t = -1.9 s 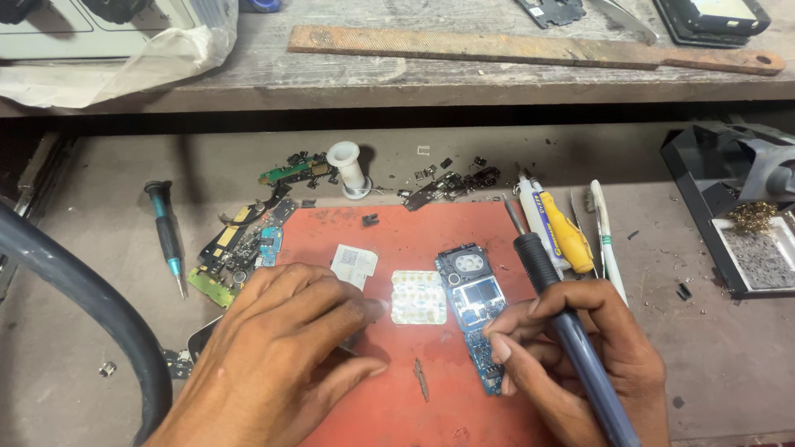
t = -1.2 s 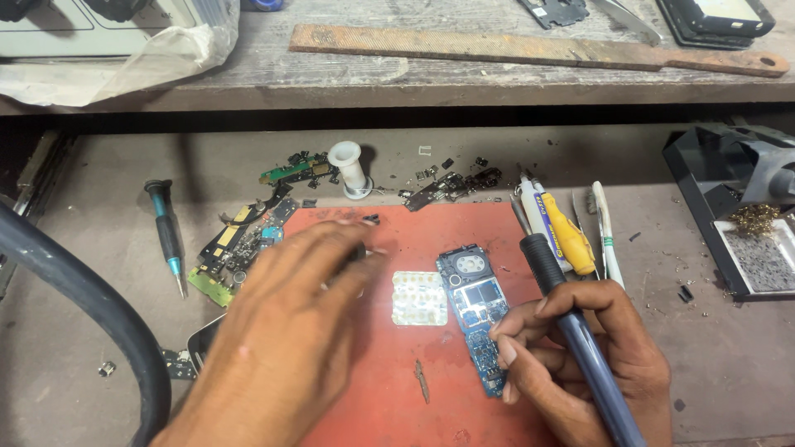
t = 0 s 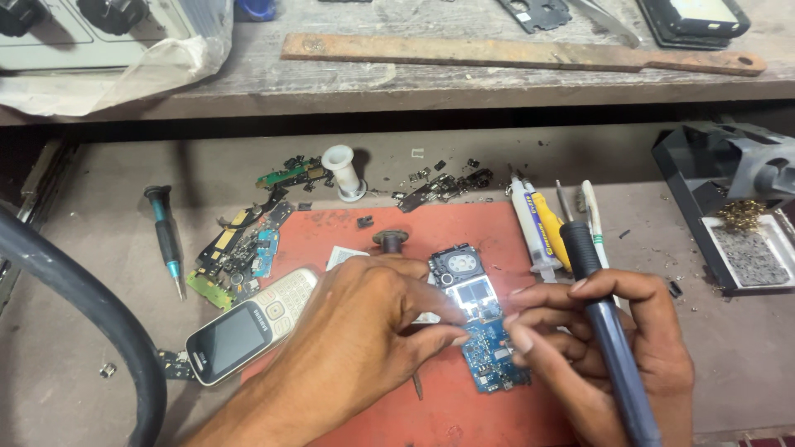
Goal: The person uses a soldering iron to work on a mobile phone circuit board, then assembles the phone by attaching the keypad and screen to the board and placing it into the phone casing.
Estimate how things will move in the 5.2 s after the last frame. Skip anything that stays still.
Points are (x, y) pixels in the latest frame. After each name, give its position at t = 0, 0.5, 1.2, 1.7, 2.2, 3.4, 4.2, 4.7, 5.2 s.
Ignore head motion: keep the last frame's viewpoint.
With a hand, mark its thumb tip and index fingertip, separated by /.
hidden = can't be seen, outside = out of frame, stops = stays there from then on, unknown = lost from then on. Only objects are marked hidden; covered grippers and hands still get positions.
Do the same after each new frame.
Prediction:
blue-handled soldering iron: (599, 304) (553, 321) (540, 317) (552, 321) (559, 318) (578, 285) (572, 284) stops
blue phone circuit board: (477, 318) (480, 319) (473, 340) (473, 342) (465, 346) (466, 343) (462, 334) stops
small dark wire spool: (391, 242) (370, 246) (388, 245) (382, 245) (366, 248) (373, 250) (368, 243) stops
left hand: (460, 346)/(465, 319) (435, 361)/(449, 336) (464, 349)/(472, 333) (459, 348)/(460, 329) (447, 345)/(451, 330) (462, 333)/(457, 322) (452, 324)/(453, 320) (453, 307)/(446, 307) (459, 315)/(456, 312)
right hand: (531, 327)/(582, 288) (462, 390)/(527, 314) (478, 391)/(520, 309) (482, 376)/(531, 315) (484, 375)/(541, 309) (504, 374)/(555, 275) (510, 336)/(545, 261) (517, 325)/(545, 255) (519, 316)/(546, 250)

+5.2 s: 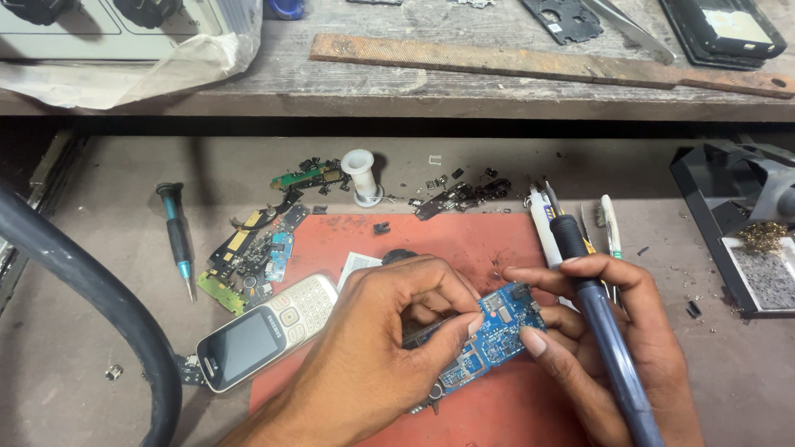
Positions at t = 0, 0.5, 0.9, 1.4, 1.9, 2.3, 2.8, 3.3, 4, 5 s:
blue-handled soldering iron: (593, 299) (586, 299) (584, 298) (584, 297) (588, 296) (586, 298) (587, 295) (589, 295) (635, 299) (618, 291)
left hand: (476, 328)/(472, 325) (475, 307)/(473, 308) (474, 302)/(473, 306) (475, 313)/(474, 311) (490, 342)/(485, 312) (490, 327)/(495, 291) (492, 324)/(487, 299) (494, 325)/(488, 299) (488, 310)/(477, 296) (488, 318)/(481, 298)
right hand: (536, 331)/(566, 265) (523, 347)/(562, 260) (521, 344)/(560, 258) (521, 333)/(561, 257) (520, 335)/(565, 258) (523, 338)/(562, 260) (520, 332)/(565, 258) (524, 329)/(566, 258) (593, 321)/(623, 265) (522, 327)/(592, 270)

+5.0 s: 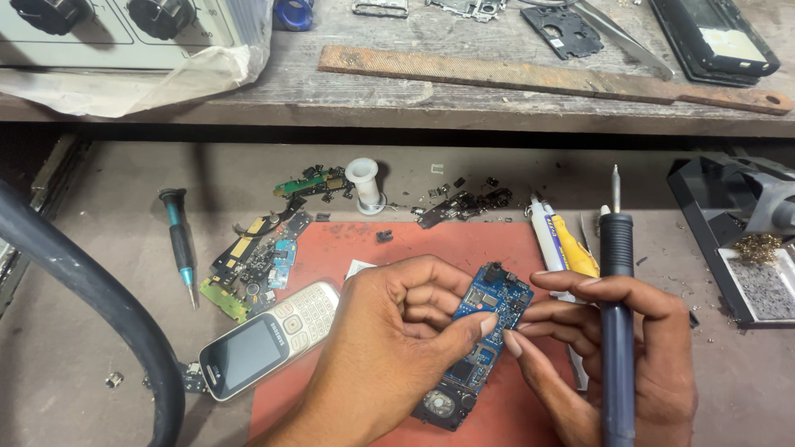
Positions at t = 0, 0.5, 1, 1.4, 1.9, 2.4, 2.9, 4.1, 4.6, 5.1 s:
blue-handled soldering iron: (617, 300) (608, 302) (671, 313) (628, 317) (659, 321) (668, 402) (657, 375) (651, 369) (648, 369) (653, 373)
left hand: (490, 327)/(483, 307) (490, 322)/(481, 308) (489, 318)/(478, 304) (488, 319)/(478, 306) (488, 318)/(478, 301) (483, 320)/(481, 293) (485, 326)/(481, 283) stops
right hand: (523, 336)/(592, 280) (521, 336)/(588, 281) (659, 338)/(674, 278) (544, 351)/(613, 291) (664, 353)/(682, 284) (702, 393)/(687, 384) (657, 349)/(649, 359) (649, 346)/(640, 360) (647, 346)/(633, 361) (655, 347)/(647, 361)

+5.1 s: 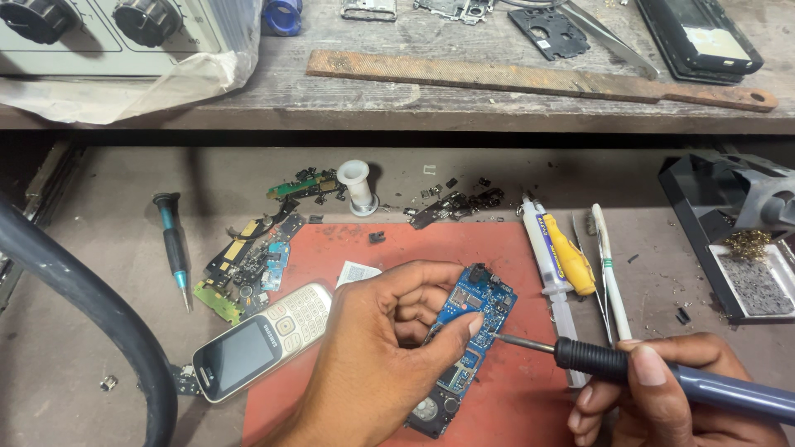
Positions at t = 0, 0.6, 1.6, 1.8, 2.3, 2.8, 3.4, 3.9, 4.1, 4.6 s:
blue-handled soldering iron: (646, 370) (642, 367) (646, 371) (642, 371) (638, 374) (632, 403) (639, 403) (631, 402) stops
right hand: (647, 344)/(640, 358) (640, 345)/(632, 361) (648, 346)/(639, 358) (642, 348)/(633, 360) (637, 354)/(632, 358) (628, 389)/(620, 359) (637, 408)/(648, 372) (663, 400)/(626, 369) (645, 410)/(625, 368) (663, 401)/(623, 372)

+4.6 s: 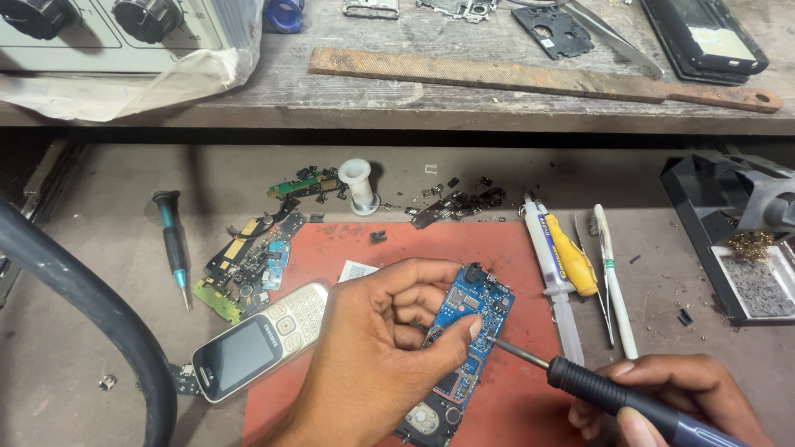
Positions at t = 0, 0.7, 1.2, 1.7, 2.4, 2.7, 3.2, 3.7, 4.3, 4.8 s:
blue-handled soldering iron: (631, 405) (628, 403) (629, 404) (626, 403) (623, 405) (625, 407) (619, 406) (618, 407) stops
right hand: (664, 403)/(623, 373) (643, 407)/(628, 373) (640, 403)/(620, 369) (631, 406)/(627, 369) (616, 400)/(634, 379) (620, 401)/(637, 377) (611, 397)/(630, 376) stops

